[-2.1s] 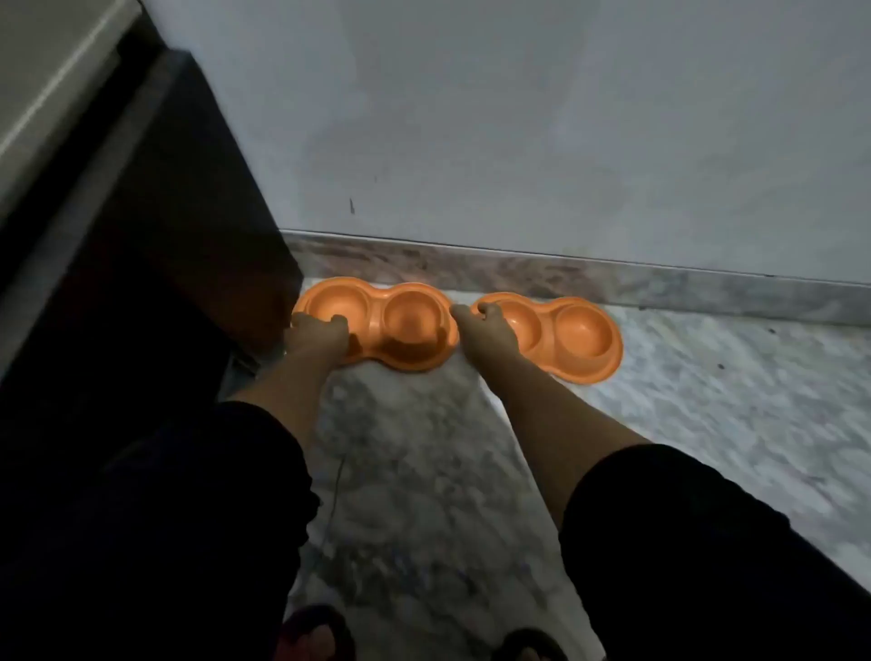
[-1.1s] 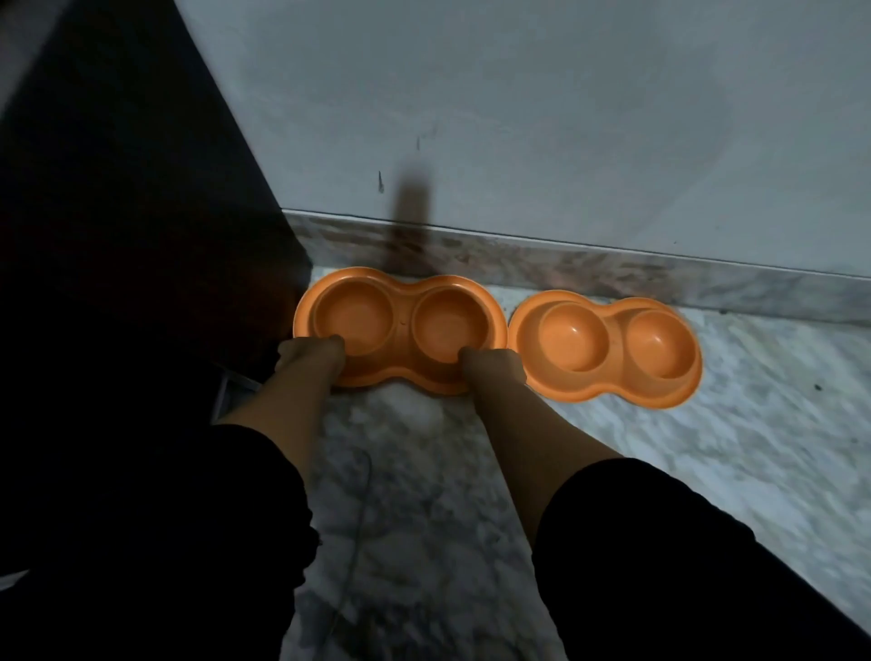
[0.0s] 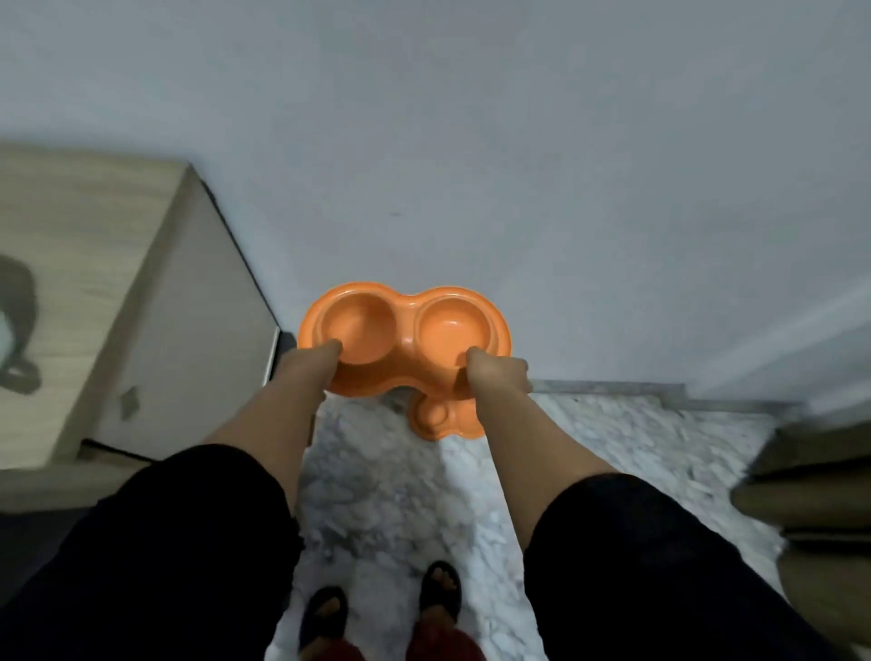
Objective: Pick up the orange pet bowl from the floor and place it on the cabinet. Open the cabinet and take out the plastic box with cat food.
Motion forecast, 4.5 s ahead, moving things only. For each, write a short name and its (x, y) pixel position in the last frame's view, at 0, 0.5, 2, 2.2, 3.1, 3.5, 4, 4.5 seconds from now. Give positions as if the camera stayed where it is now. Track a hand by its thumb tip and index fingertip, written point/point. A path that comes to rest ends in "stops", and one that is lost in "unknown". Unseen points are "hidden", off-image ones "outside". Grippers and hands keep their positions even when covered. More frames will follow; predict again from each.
orange double pet bowl: (404, 339) (400, 387) outside outside outside outside outside outside
wooden cabinet door: (68, 491) (68, 491) (68, 491) (68, 491) (68, 491) (68, 491) (68, 491) (51, 482)
left hand: (337, 341)/(315, 356) (282, 365)/(266, 383) outside outside outside outside outside outside
right hand: (472, 356)/(501, 368) (508, 458)/(557, 468) outside outside outside outside outside outside

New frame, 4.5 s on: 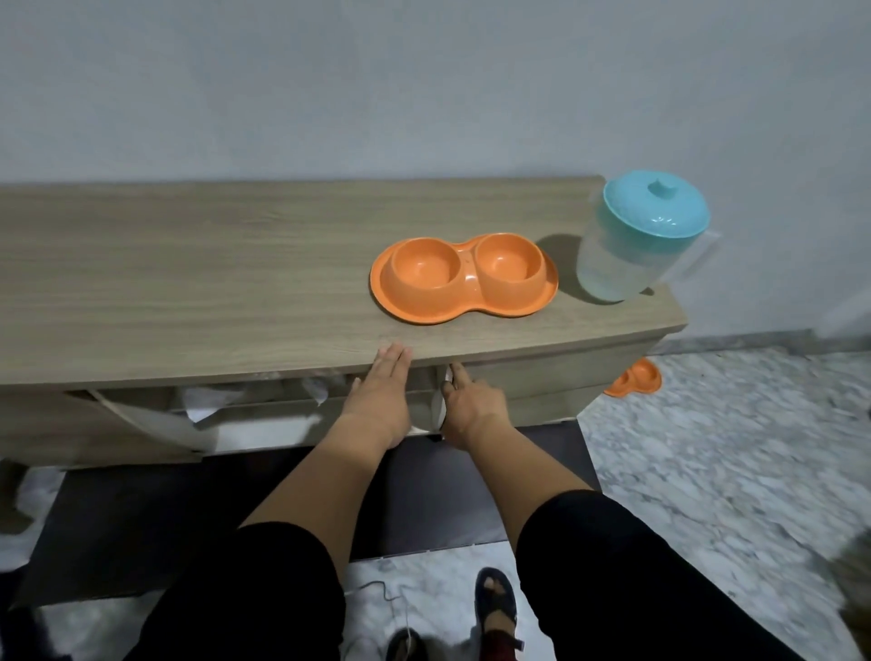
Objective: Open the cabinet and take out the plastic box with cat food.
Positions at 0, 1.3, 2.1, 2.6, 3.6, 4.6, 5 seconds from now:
wooden cabinet door: (538, 387) (611, 450) (683, 450) stops
clear plastic box of cat food: hidden (518, 370) (518, 370) (518, 370) (520, 376) (563, 443) (584, 376)
clear box lid with blue label: hidden (525, 356) (525, 356) (525, 356) (522, 350) (568, 421) (587, 337)
left hand: (390, 401)/(402, 340) (403, 405)/(399, 343) (512, 457)/(471, 412) (508, 426)/(477, 397) (487, 356)/(475, 354) (511, 424)/(501, 426) (492, 340)/(469, 342)
right hand: (450, 419)/(446, 377) (568, 449)/(622, 436) (646, 487)/(678, 439) (572, 426)/(597, 397) (563, 366)/(556, 355) (622, 433)/(604, 421) (680, 345)/(644, 339)

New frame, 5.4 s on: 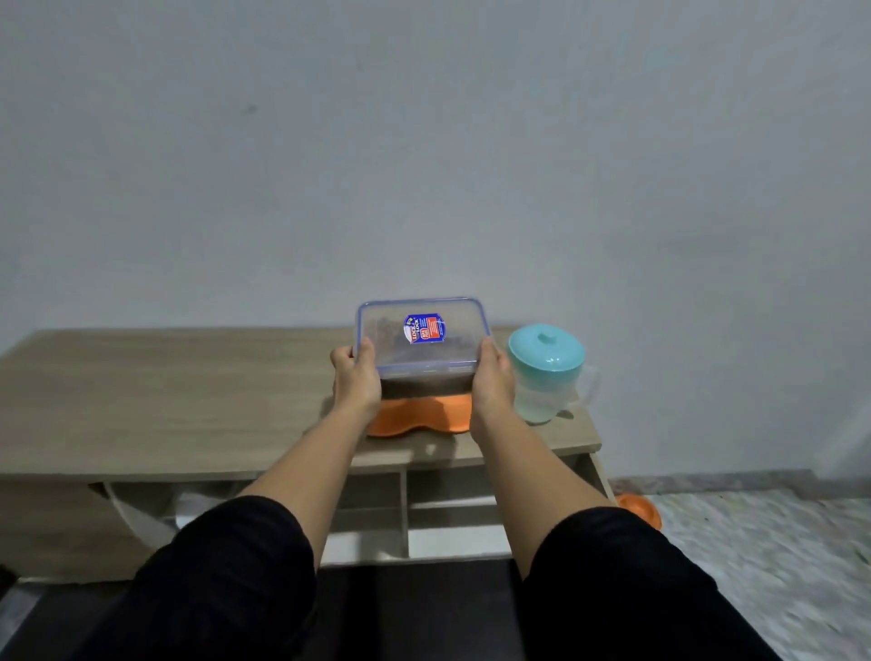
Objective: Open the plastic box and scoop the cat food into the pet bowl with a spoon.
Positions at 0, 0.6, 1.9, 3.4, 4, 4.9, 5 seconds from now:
clear plastic box of cat food: (425, 368) (406, 324) (404, 340) (397, 329) (397, 329) (405, 333) (401, 325)
clear box lid with blue label: (423, 334) (405, 302) (405, 321) (301, 337) (294, 386) (287, 382) (287, 382)
left hand: (362, 338)/(359, 351) (367, 306)/(365, 321) (369, 312)/(355, 317) (279, 324)/(280, 349) (267, 387)/(263, 400) (368, 324)/(364, 326) (364, 313)/(361, 320)
right hand: (486, 340)/(476, 342) (444, 314)/(436, 322) (451, 309)/(466, 326) (329, 334)/(339, 342) (309, 364)/(324, 380) unknown

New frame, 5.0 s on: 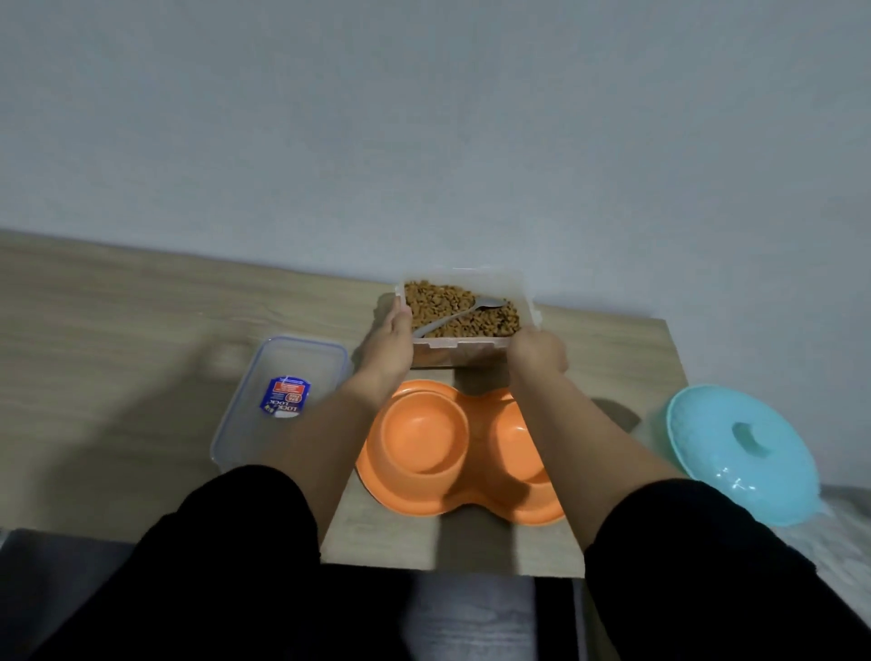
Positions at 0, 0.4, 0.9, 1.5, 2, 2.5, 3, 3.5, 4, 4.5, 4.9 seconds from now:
clear plastic box of cat food: (463, 322) (432, 369) (401, 473) (387, 507) (351, 483) (318, 504) (270, 486) (276, 496) (305, 492) (316, 480) (312, 490)
metal spoon: (459, 315) (459, 315) (389, 476) (483, 391) (457, 413) (443, 407) (500, 397) (446, 369) (402, 412) (425, 414) (425, 403)
left hand: (403, 297)/(397, 291) (391, 354)/(365, 332) (321, 469)/(301, 422) (300, 522)/(245, 475) (281, 509)/(210, 478) (260, 542)/(189, 514) (212, 539)/(146, 542) (216, 548)/(141, 540) (248, 542)/(171, 516) (256, 527)/(181, 500) (257, 542)/(187, 511)
right hand: (537, 337)/(526, 343) (531, 362)/(505, 378) (422, 465)/(377, 453) (523, 372)/(479, 401) (487, 388)/(457, 428) (495, 384)/(474, 405) (548, 385)/(516, 399) (479, 357)/(447, 372) (418, 392)/(395, 435) (455, 395)/(427, 420) (466, 387)/(441, 400)

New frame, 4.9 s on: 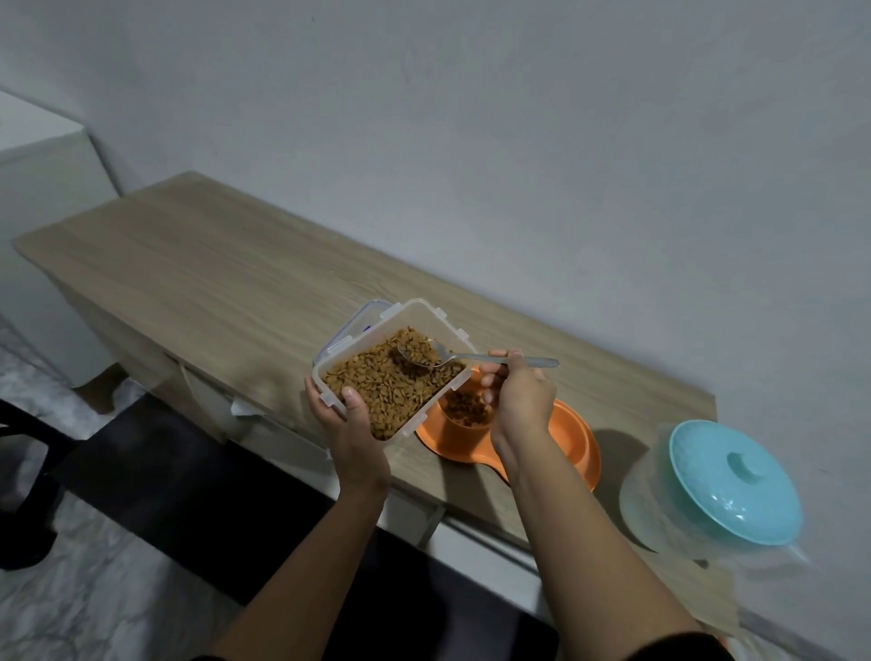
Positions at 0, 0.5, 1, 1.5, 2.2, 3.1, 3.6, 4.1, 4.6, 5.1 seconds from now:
clear plastic box of cat food: (392, 371) (372, 366) (386, 379) (388, 382) (387, 381) (369, 365) (384, 374) (394, 380) (497, 326) (542, 326)
metal spoon: (479, 358) (539, 373) (495, 335) (464, 379) (481, 365) (488, 331) (385, 371) (544, 323) stops
left hand: (353, 383)/(308, 366) (326, 385)/(287, 376) (341, 397)/(299, 375) (345, 404)/(300, 376) (341, 396)/(302, 378) (322, 383)/(291, 374) (337, 367)/(311, 357) (334, 369)/(343, 360) (457, 298)/(441, 280) (511, 292)/(505, 278)
right hand: (513, 352)/(492, 354) (571, 375)/(547, 374) (524, 335)/(499, 335) (488, 369)/(456, 385) (513, 365)/(490, 373) (503, 345)/(491, 329) (385, 389)/(379, 366) (464, 363)/(470, 350) (565, 344)/(551, 353) (597, 348)/(586, 357)

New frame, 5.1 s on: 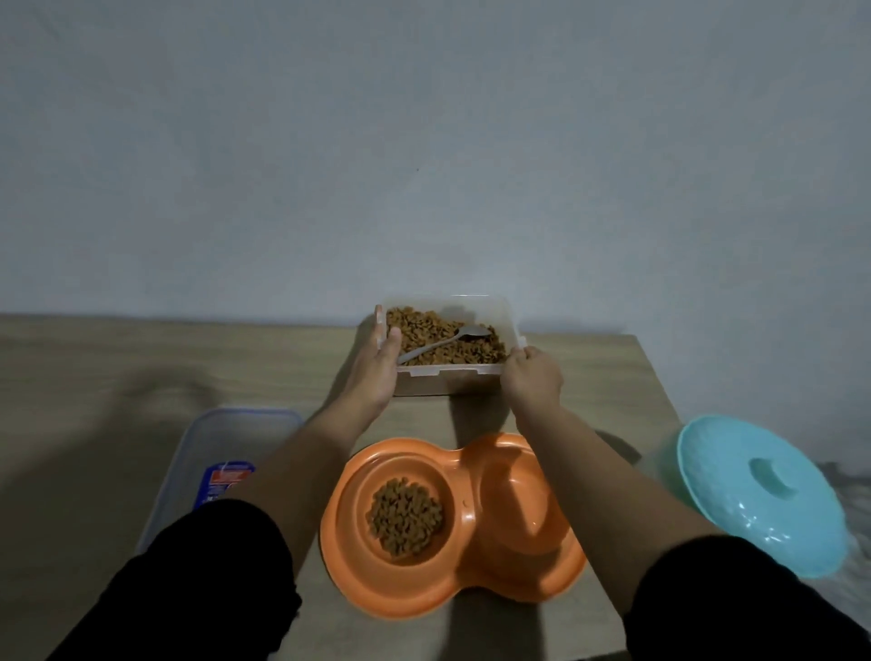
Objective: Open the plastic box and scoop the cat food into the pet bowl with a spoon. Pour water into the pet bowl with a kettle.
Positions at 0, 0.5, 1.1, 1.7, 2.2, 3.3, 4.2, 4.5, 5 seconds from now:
clear water pitcher with blue lid: (746, 500) (746, 500) (746, 500) (717, 504) (684, 493) (677, 505) (710, 502) stops
left hand: (396, 323)/(378, 300) (389, 301)/(361, 305) (444, 458)/(414, 413) outside/(496, 610) outside/(518, 600) outside/(521, 604) outside/(519, 603) (472, 656)/(444, 645) (381, 529)/(330, 565)
right hand: (523, 349)/(512, 360) (530, 334)/(525, 367) (724, 411)/(715, 370) (830, 573)/(818, 509) (825, 517)/(788, 510) (779, 472)/(735, 458) (811, 523)/(788, 497) (750, 595)/(738, 581) (590, 542)/(599, 555)

